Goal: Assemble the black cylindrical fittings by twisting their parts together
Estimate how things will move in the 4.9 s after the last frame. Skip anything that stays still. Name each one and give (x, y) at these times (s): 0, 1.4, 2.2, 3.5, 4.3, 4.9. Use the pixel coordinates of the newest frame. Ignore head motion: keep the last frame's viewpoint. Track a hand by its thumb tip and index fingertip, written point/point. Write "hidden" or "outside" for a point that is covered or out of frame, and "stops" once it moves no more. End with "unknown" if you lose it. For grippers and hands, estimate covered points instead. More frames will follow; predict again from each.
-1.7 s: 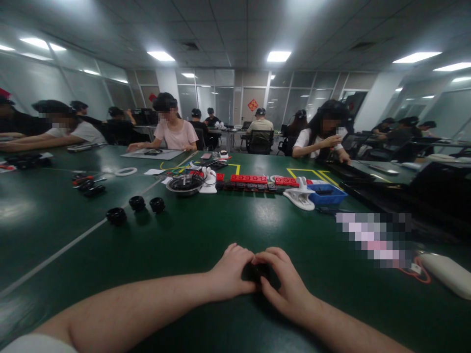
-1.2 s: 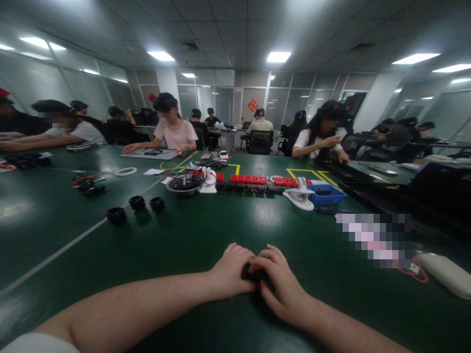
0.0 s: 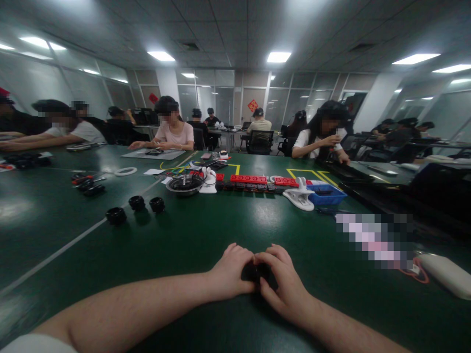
right hand: (267, 279)/(256, 260) (266, 274)/(260, 255) (273, 291)/(256, 271) (269, 286)/(251, 266) (260, 275)/(261, 254) (268, 282)/(256, 262)

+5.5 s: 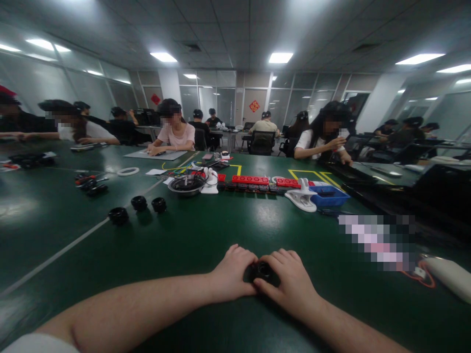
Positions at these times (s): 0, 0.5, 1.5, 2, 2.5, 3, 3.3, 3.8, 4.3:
black cylindrical fitting: (252, 274) (255, 274) (257, 272) (255, 267) (243, 251) (194, 218) (159, 217) (143, 219) (142, 220)
black ring-shaped fitting cap: (263, 271) (276, 261) (273, 256) stops
left hand: (260, 290)/(258, 269) (262, 294)/(259, 271) (260, 289)/(254, 266) (260, 285)/(258, 256) (250, 258)/(247, 247) (201, 220)/(195, 216) (170, 217)/(161, 216) (154, 217)/(143, 217) (151, 212)/(135, 213)
right hand: (258, 280)/(260, 268) (273, 267)/(274, 254) (269, 261)/(271, 249) (276, 265)/(272, 253) (273, 259)/(270, 247) (273, 258)/(270, 246) (273, 258)/(270, 246) (271, 257)/(270, 246) (272, 254)/(272, 242)

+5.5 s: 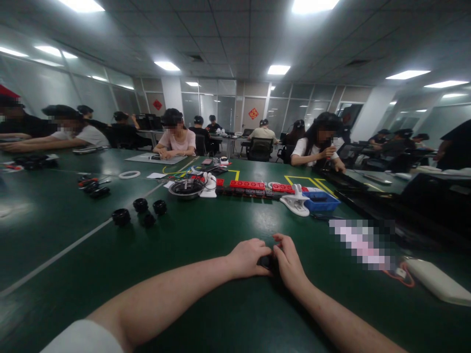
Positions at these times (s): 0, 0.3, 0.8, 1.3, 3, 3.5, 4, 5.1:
black ring-shaped fitting cap: (267, 261) (260, 238) (172, 175) (141, 204) (146, 202) hidden hidden hidden
black cylindrical fitting: (141, 205) (141, 205) hidden hidden (146, 206) hidden hidden (243, 212)
left hand: (273, 276)/(269, 258) (267, 250)/(265, 234) (181, 180)/(175, 168) (149, 209)/(139, 202) (159, 188)/(157, 187) unknown
right hand: (276, 246)/(273, 238) (277, 245)/(273, 238) (275, 244)/(269, 239) (273, 244)/(267, 244) (272, 243)/(266, 246) (271, 243)/(265, 248) stops

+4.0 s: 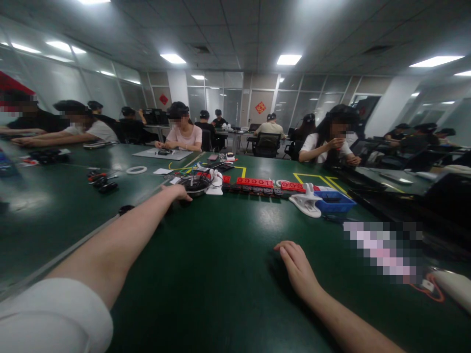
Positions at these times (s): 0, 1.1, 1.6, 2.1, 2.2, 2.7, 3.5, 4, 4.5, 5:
black cylindrical fitting: (165, 205) (165, 205) (176, 207) (186, 208) (189, 208) (254, 239) (267, 216) (264, 212) stops
right hand: (281, 248)/(275, 253) (281, 249)/(274, 253) (280, 248)/(274, 253) (280, 248)/(274, 253) (280, 248)/(273, 253) (272, 256)/(273, 242) (263, 220)/(269, 213) (269, 218)/(277, 210) (290, 223)/(287, 223) (286, 224)/(284, 227)

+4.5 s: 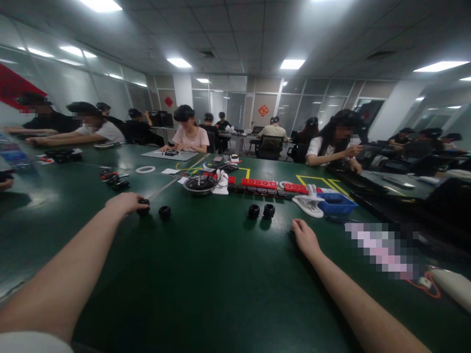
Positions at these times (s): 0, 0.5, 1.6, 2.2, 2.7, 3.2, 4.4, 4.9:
black cylindrical fitting: (165, 213) (165, 213) (165, 213) (165, 213) (165, 213) (170, 212) (276, 240) (277, 227)
black cylindrical fitting: (143, 206) (144, 206) (207, 206) (253, 225) stops
left hand: (148, 207)/(144, 201) (149, 206)/(142, 203) (211, 209)/(206, 209) (260, 231)/(255, 221) (201, 193)/(191, 177) (180, 214)/(174, 210) (276, 251)/(275, 234) (270, 250)/(271, 227)
right hand: (293, 221)/(291, 222) (289, 222)/(287, 226) (287, 224)/(285, 230) (287, 224)/(286, 231) (287, 224)/(285, 231) (286, 224)/(285, 231) (274, 254)/(269, 238) (271, 234)/(275, 230)

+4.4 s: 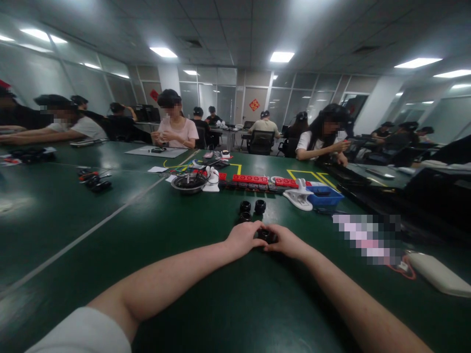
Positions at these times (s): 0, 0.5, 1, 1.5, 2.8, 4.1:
black cylindrical fitting: (266, 235) (268, 223) (265, 216) (260, 210) (258, 214) (258, 214)
left hand: (267, 246)/(266, 230) (261, 246)/(261, 223) (255, 228)/(240, 194) (254, 218)/(242, 195) (238, 218)/(239, 205) (245, 208)/(247, 199)
right hand: (265, 249)/(260, 233) (262, 229)/(266, 225) (259, 223)/(268, 203) (253, 217)/(262, 199) (268, 223)/(265, 220) (266, 222)/(265, 222)

